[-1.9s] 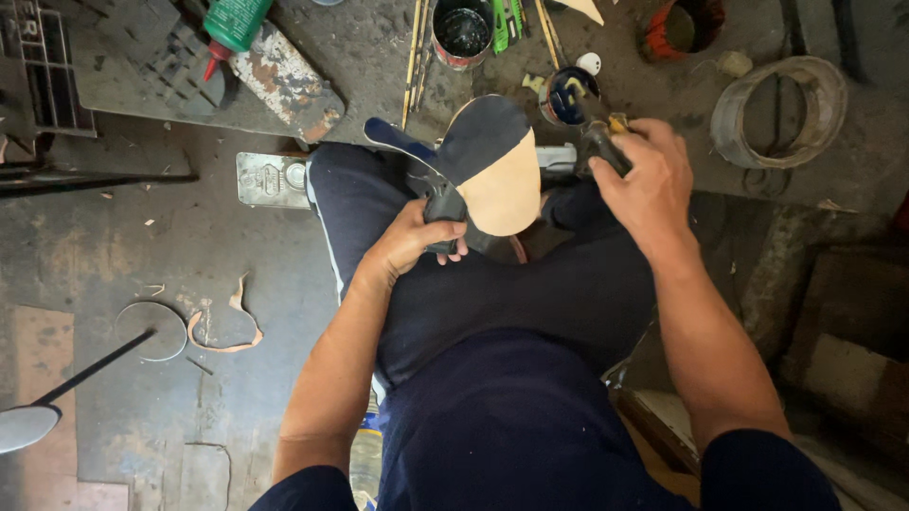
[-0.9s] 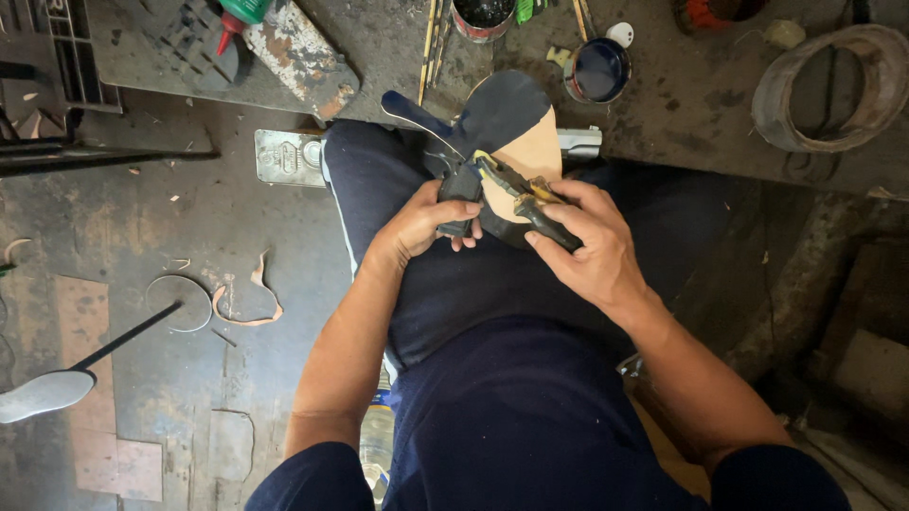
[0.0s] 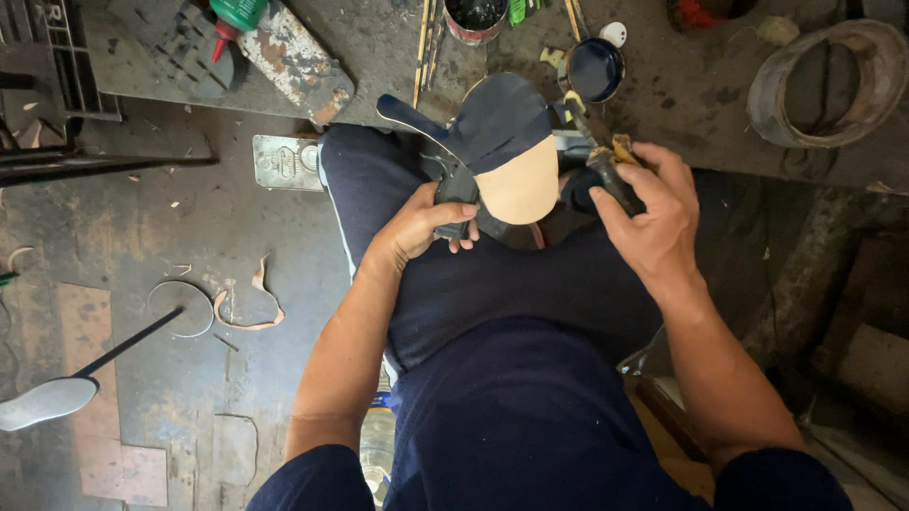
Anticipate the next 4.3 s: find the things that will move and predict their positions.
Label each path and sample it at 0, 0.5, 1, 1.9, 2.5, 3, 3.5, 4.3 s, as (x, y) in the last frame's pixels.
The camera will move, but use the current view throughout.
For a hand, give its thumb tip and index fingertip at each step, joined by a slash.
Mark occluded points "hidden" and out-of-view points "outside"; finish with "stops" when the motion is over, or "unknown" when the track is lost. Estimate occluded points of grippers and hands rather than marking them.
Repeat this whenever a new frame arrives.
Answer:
leather holster on a pistol form: (496, 152) (496, 152) (498, 153) (496, 155) (496, 155) (498, 153) (492, 144) (482, 135)
black and yellow pliers with sponge dauber: (604, 153) (570, 163) (575, 152) (547, 156) (569, 132) (560, 130) (590, 151) (574, 148)
right hand: (593, 189)/(613, 171) (562, 200)/(581, 180) (569, 189)/(587, 169) (539, 193)/(556, 171) (560, 169)/(576, 151) (553, 170)/(571, 150) (573, 192)/(599, 174) (564, 184)/(586, 168)

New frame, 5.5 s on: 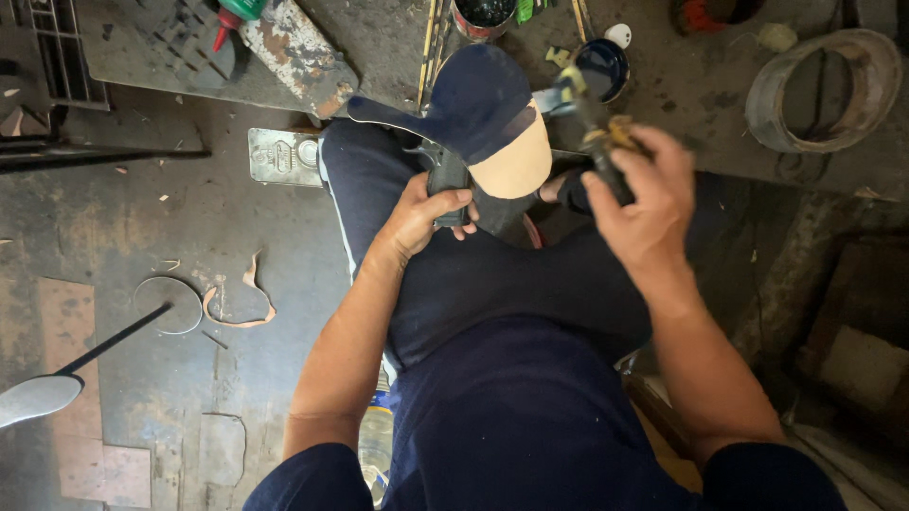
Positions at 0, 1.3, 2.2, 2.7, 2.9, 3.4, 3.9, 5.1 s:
black and yellow pliers with sponge dauber: (601, 138) (570, 142) (580, 153) (581, 166) (592, 197) (574, 159) (585, 214) (526, 207)
right hand: (587, 173)/(612, 158) (561, 175)/(580, 154) (575, 188)/(594, 166) (575, 199)/(597, 176) (587, 228)/(605, 206) (574, 195)/(593, 172) (583, 246)/(599, 227) (529, 235)/(537, 218)

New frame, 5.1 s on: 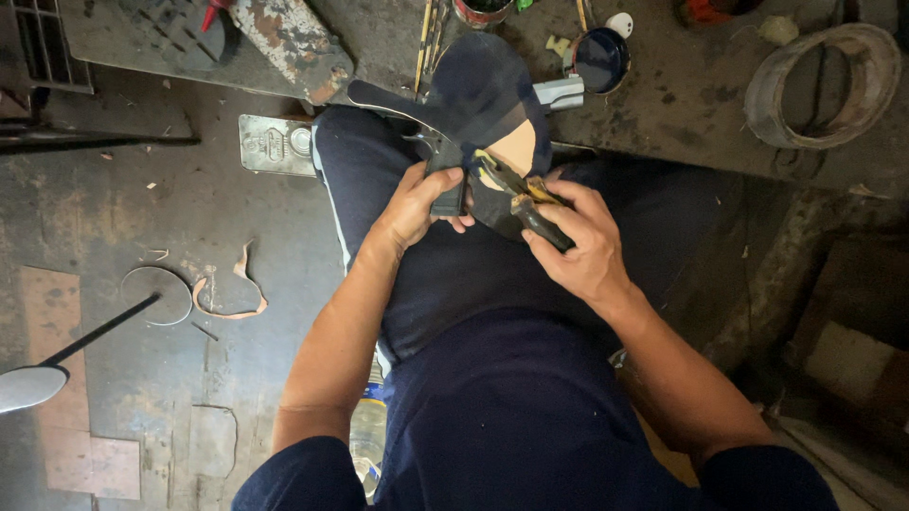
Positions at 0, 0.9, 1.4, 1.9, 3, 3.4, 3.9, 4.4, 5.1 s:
black and yellow pliers with sponge dauber: (524, 199) (555, 219) (548, 206) (536, 201) (642, 108) (640, 100) (536, 182) (539, 174) (525, 195)
right hand: (527, 227)/(535, 210) (560, 245)/(568, 230) (549, 236)/(563, 220) (539, 230)/(549, 214) (627, 144)/(654, 125) (628, 133)/(646, 113) (535, 215)/(549, 199) (537, 207)/(553, 189) (524, 226)/(538, 209)

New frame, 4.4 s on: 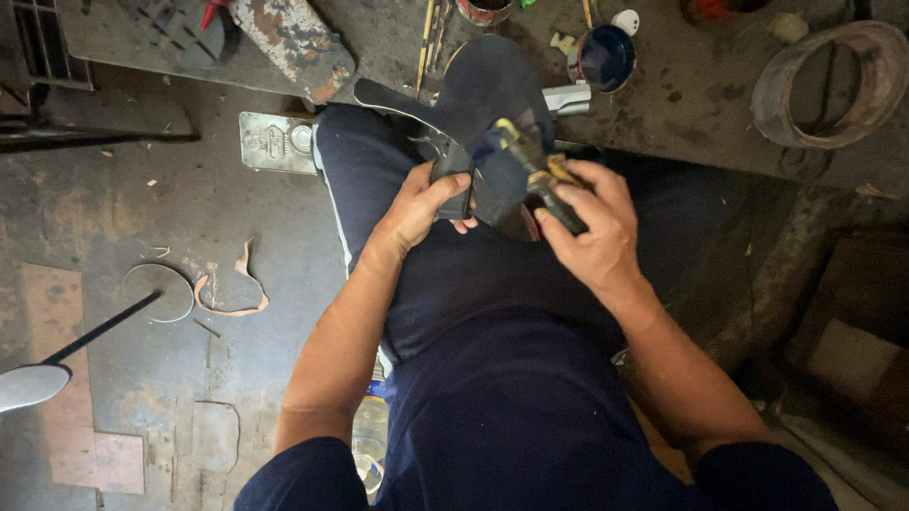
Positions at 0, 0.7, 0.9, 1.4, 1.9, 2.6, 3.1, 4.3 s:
black and yellow pliers with sponge dauber: (543, 175) (528, 196) (549, 183) (549, 196) (534, 212) (555, 219) (549, 218) (543, 203)
right hand: (540, 208)/(557, 191) (527, 227)/(542, 211) (546, 216)/(562, 200) (543, 227)/(561, 211) (534, 240)/(547, 223) (554, 248)/(568, 233) (549, 247)/(565, 234) (538, 233)/(554, 219)

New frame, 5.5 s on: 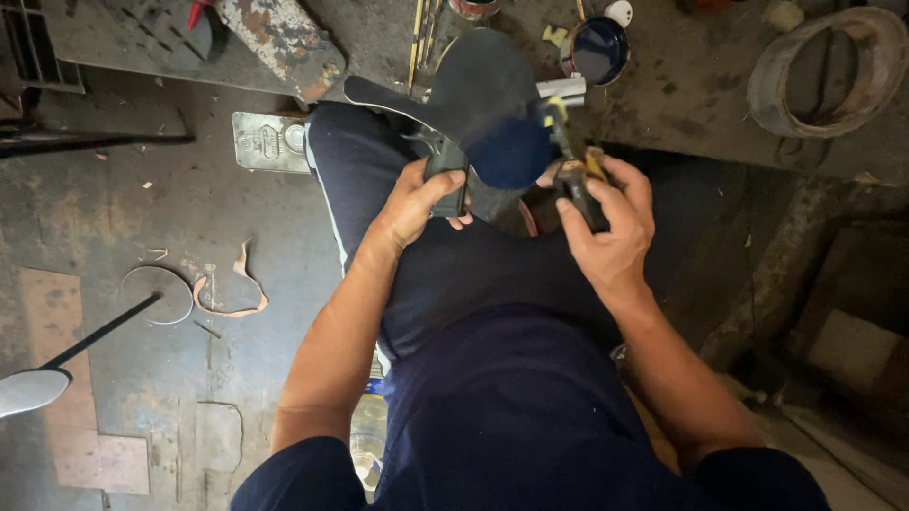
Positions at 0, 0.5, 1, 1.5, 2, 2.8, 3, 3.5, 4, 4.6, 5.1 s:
leather holster on a pistol form: (480, 115) (493, 125) (498, 136) (501, 140) (501, 140) (504, 143) (504, 143) (505, 144) (505, 145) (503, 145) (500, 140)
black and yellow pliers with sponge dauber: (575, 166) (641, 107) (638, 93) (541, 182) (563, 160) (542, 162) (586, 129) (521, 172) (583, 112) (540, 147) (631, 97)
left hand: (464, 178)/(466, 185) (472, 185)/(471, 191) (472, 192)/(470, 201) stops
right hand: (561, 199)/(585, 188) (617, 147)/(647, 131) (624, 133)/(644, 107) (539, 215)/(552, 194) (561, 197)/(576, 176) (541, 196)/(554, 175) (577, 168)/(599, 149) (520, 205)/(532, 185) (571, 152)/(591, 137) (536, 181)/(553, 162) (614, 133)/(637, 111)

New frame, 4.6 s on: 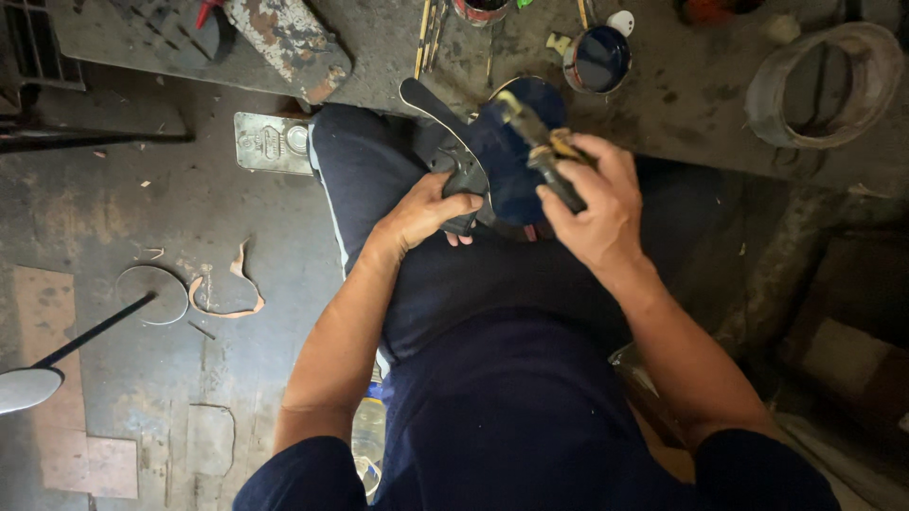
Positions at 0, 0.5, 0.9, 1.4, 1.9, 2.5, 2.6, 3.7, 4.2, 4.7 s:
leather holster on a pistol form: (508, 149) (505, 144) (502, 140) (501, 138) (499, 136) (499, 135) (499, 137) (493, 127) stops
black and yellow pliers with sponge dauber: (545, 152) (635, 105) (609, 129) (587, 155) (527, 191) (596, 137) (570, 130) (598, 151) (581, 182) (556, 179)
left hand: (482, 205)/(483, 205) (480, 198)/(480, 202) (479, 194)/(479, 197) (477, 194)/(478, 198) (476, 192)/(477, 196) (478, 190)/(478, 197) (477, 192)/(477, 197) (472, 187)/(472, 191) stops
right hand: (540, 185)/(558, 167) (617, 139)/(641, 119) (593, 168)/(616, 151) (582, 189)/(600, 175) (526, 225)/(539, 205) (579, 171)/(606, 155) (557, 164)/(578, 147) (588, 185)/(609, 168) (576, 213)/(594, 194) (550, 213)/(567, 195)

